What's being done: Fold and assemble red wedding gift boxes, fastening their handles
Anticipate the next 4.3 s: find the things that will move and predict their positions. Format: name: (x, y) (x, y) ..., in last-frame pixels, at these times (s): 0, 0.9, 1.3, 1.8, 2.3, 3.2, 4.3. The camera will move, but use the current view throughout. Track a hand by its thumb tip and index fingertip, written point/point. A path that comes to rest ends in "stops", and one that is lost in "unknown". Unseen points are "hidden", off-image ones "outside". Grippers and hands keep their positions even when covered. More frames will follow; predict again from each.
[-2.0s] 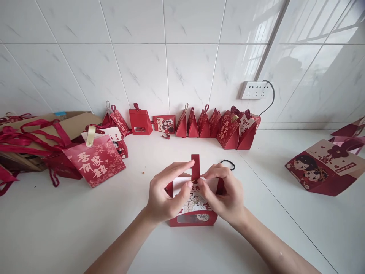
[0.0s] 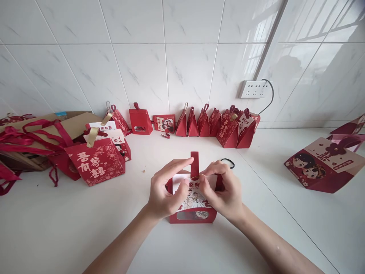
red gift box with window and wedding couple card: (193, 199) (193, 199) (197, 216) stops
left hand: (189, 178)/(198, 160) (190, 174)/(197, 159) (189, 167)/(189, 153) (188, 167)/(189, 151) (189, 170)/(191, 153) (184, 173)/(192, 154) (184, 173)/(192, 154)
right hand: (202, 175)/(205, 180) (201, 174)/(206, 178) (198, 165)/(202, 168) (202, 167)/(202, 171) (204, 169)/(200, 173) (207, 172)/(200, 175) (207, 171)/(201, 174)

